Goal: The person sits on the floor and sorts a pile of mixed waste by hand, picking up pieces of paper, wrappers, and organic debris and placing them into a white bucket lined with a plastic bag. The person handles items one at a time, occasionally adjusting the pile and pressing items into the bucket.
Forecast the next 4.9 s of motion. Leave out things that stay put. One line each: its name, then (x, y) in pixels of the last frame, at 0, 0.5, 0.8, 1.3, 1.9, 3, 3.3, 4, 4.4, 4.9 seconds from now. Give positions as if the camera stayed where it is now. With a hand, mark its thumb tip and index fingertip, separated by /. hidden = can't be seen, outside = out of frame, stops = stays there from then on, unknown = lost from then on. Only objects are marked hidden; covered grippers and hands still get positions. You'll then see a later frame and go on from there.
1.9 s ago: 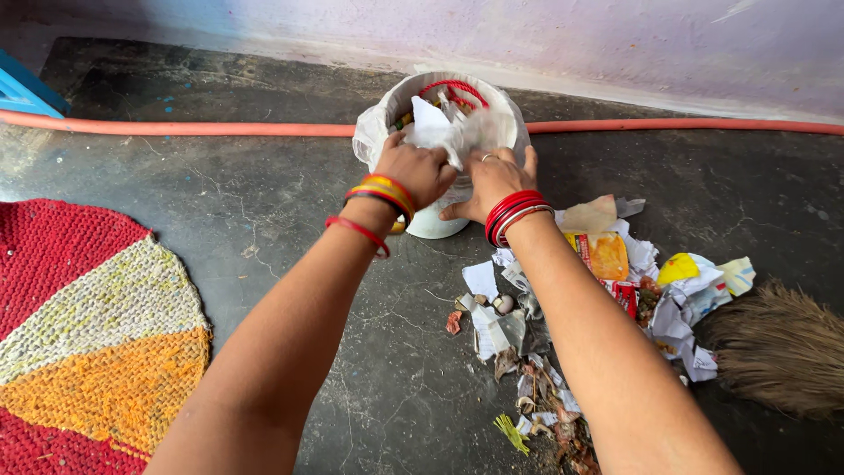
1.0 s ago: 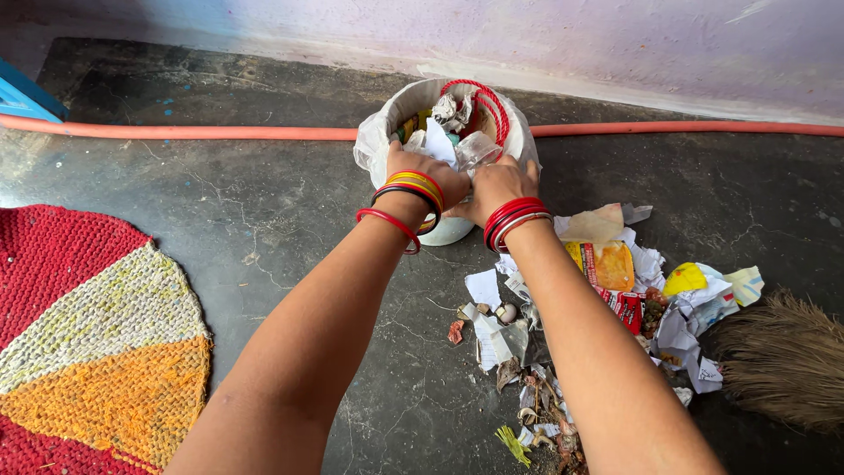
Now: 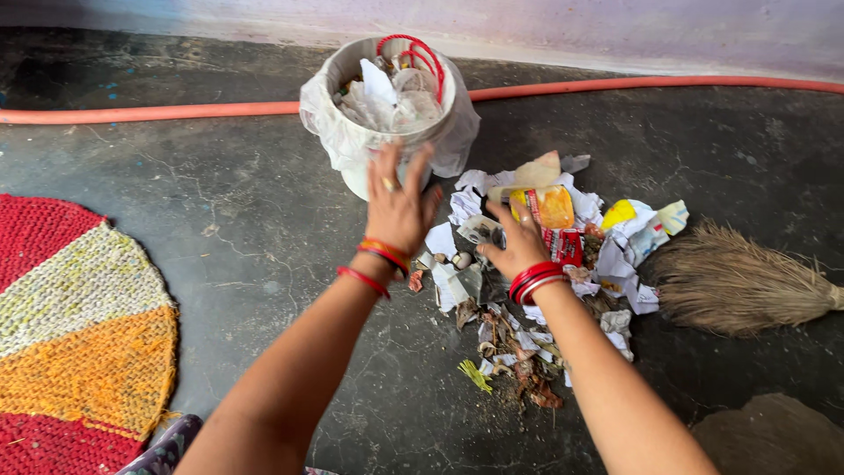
crumpled grey newspaper: (477, 231) (482, 242) (489, 242) (502, 242) (499, 252) (459, 104) (397, 62) (403, 93) (410, 88) (392, 91)
left hand: (437, 194)/(425, 152) (471, 263)/(465, 224) (479, 259)/(472, 226) (500, 239)/(495, 215) (487, 207)/(479, 193) (415, 86)/(415, 75) (346, 60)/(350, 36) (389, 114)/(388, 104) (381, 78)/(376, 57) (481, 180)/(493, 151)
right hand: (480, 250)/(490, 204) (482, 277)/(493, 248) (500, 260)/(509, 239) (523, 237)/(525, 215) (523, 231)/(528, 223) (480, 171)/(523, 119) (444, 166)/(469, 115) (430, 177)/(447, 133) (460, 203)/(478, 166) (504, 249)/(520, 219)

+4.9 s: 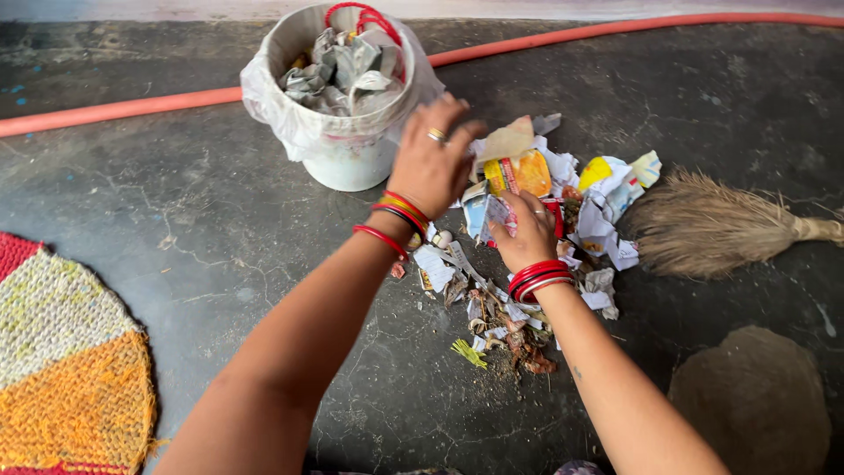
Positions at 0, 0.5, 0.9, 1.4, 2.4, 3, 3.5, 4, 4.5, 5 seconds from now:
light blue and cream paper scrap: (476, 211) (476, 211) (487, 207) (488, 213) (314, 50) (336, 75) (351, 93) (327, 83) stops
small white paper scrap: (498, 211) (498, 211) (498, 211) (517, 215) (371, 62) stops
bunch of torn white and grey paper: (438, 268) (438, 268) (438, 268) (438, 268) (438, 268) (438, 268) (438, 268) (438, 268) (450, 269) (464, 260)
left hand: (466, 162)/(476, 130) (444, 242)/(461, 225) (460, 238)/(478, 218) (474, 225)/(485, 190) (299, 86)/(295, 49) (345, 127)/(326, 99) (335, 91)/(326, 96) (430, 268)/(450, 225) (424, 300)/(454, 239) (445, 256)/(444, 249)
right hand: (493, 226)/(505, 193) (480, 260)/(491, 226) (474, 252)/(492, 225) (498, 246)/(526, 220) (362, 154)/(392, 87) (329, 125)/(371, 149) (405, 154)/(415, 109) (447, 293)/(476, 240) (446, 296)/(472, 254) (474, 273)/(481, 261)

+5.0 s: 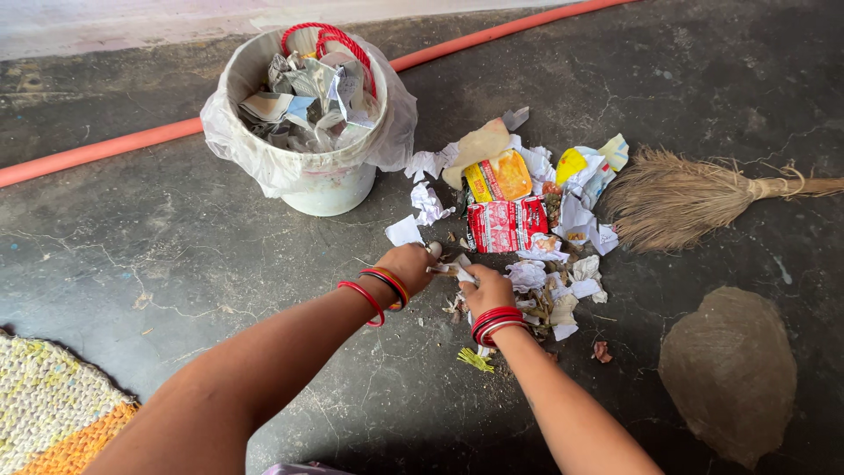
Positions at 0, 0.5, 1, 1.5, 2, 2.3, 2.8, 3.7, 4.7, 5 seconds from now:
bunch of torn white and grey paper: (450, 272) (454, 232) (366, 122) (315, 114) (320, 134) (315, 132) (312, 118) stops
bunch of green stalks, peels and paper bits: (476, 351) (476, 351) (476, 351) (476, 351) (476, 351) (476, 351) (476, 351) (476, 351) (499, 318) (496, 311)
left hand: (430, 270)/(427, 262) (422, 237)/(428, 231) (338, 133)/(343, 113) (288, 133)/(291, 136) (302, 154)/(293, 153) (306, 147)/(293, 145) (293, 133)/(276, 121) (467, 335)/(476, 270) (487, 338)/(493, 287) (477, 309)/(482, 303)
right hand: (461, 282)/(465, 268) (466, 240)/(469, 227) (385, 146)/(389, 133) (336, 133)/(325, 110) (318, 152)/(326, 150) (317, 149)/(324, 145) (334, 201)/(339, 131) (486, 327)/(487, 267) (506, 326)/(503, 295) (509, 323)/(503, 306)

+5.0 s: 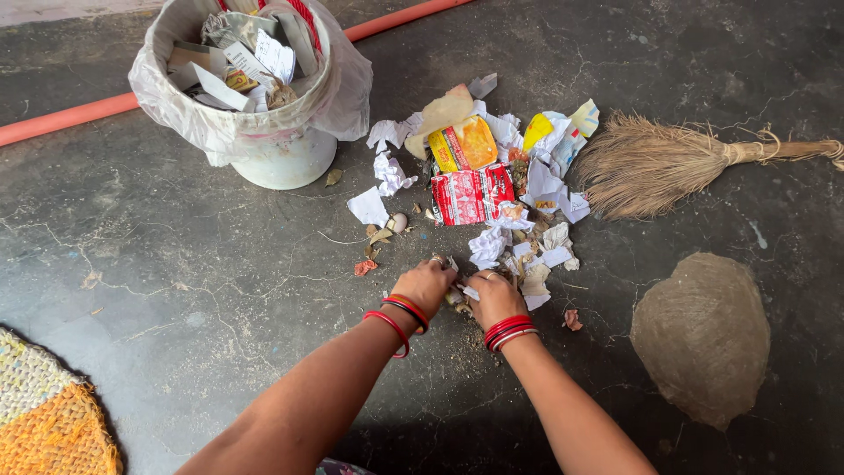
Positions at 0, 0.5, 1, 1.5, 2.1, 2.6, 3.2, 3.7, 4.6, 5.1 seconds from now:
bunch of green stalks, peels and paper bits: (459, 288) (450, 254) (423, 206) (375, 109) (256, 58) (241, 89) (249, 81) (230, 79) stops
bunch of cream and white paper scraps: (530, 274) (530, 274) (530, 274) (530, 274) (530, 274) (530, 274) (530, 274) (530, 274) (520, 269) (508, 268)
left hand: (442, 287)/(448, 280) (432, 252)/(435, 250) (399, 203)/(403, 188) (344, 104)/(344, 88) (206, 66)/(205, 44) (251, 116)/(246, 100) (242, 111)/(223, 57) (412, 183)/(413, 145) (499, 284)/(506, 269) (472, 262)/(488, 229)
right hand: (474, 300)/(468, 283) (470, 264)/(468, 249) (446, 216)/(454, 200) (396, 125)/(406, 117) (262, 49)/(265, 27) (268, 119)/(274, 97) (287, 142)/(300, 73) (435, 200)/(453, 141) (515, 298)/(539, 255) (519, 287)/(522, 262)

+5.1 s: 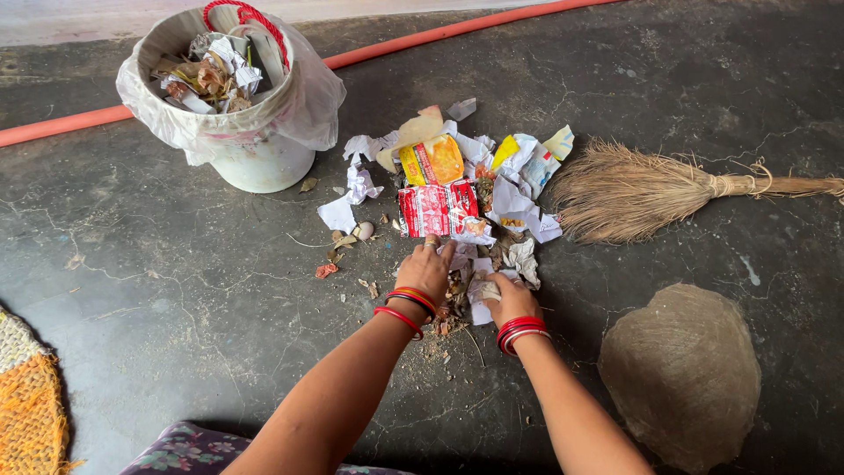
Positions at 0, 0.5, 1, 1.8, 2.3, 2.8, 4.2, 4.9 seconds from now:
bunch of cream and white paper scraps: (477, 282) (475, 279) (459, 244) (362, 154) (333, 139) (288, 84) (202, 85) (202, 85)
crumpled white paper ball: hidden hidden hidden (373, 239) (373, 239) (373, 239) (373, 239) (385, 227)
left hand: (432, 268)/(452, 238) (437, 269)/(445, 260) (422, 248)/(420, 224) (350, 147)/(341, 133) (326, 125)/(333, 114) (280, 97)/(277, 66) (329, 215)/(330, 176) (380, 242)/(380, 214)
right hand: (485, 300)/(490, 276) (484, 291)/(493, 283) (464, 252)/(477, 243) (369, 159)/(378, 154) (339, 144)/(344, 144) (301, 90)/(305, 87) (373, 209)/(384, 173) (392, 241)/(404, 219)

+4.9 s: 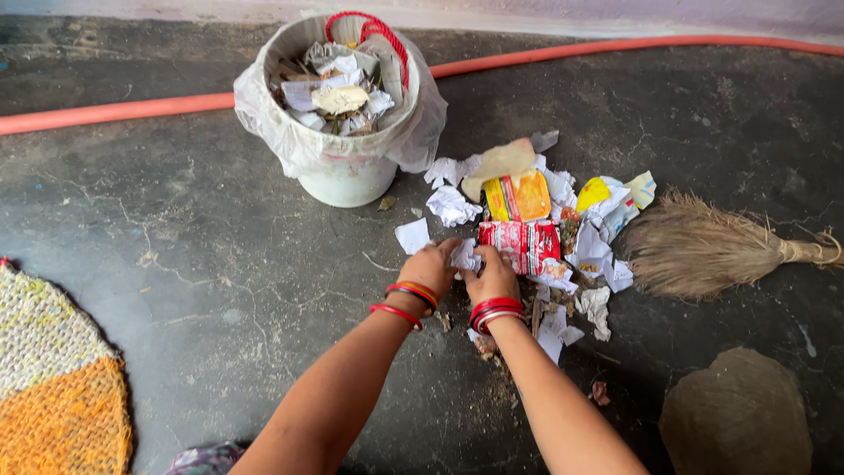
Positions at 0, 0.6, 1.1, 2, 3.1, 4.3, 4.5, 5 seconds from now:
crumpled white paper ball: (464, 257) (476, 260) (493, 226) (358, 125) (354, 115) stops
clump of brown onion peels: (487, 346) (487, 346) (487, 346) (487, 346) (487, 346) (506, 332) (504, 318) (481, 232)
left hand: (454, 270)/(456, 241) (468, 262)/(470, 246) (494, 237)/(495, 214) (369, 156)/(362, 131) (451, 245)/(448, 208) (501, 335)/(505, 328) (504, 322)/(507, 316) (483, 238)/(483, 229)
right hand: (465, 270)/(479, 249) (479, 271)/(489, 259) (502, 242)/(511, 228) (416, 190)/(414, 151) (499, 262)/(502, 235) (510, 339)/(514, 326) (512, 324)/(512, 314) (490, 235)/(491, 226)

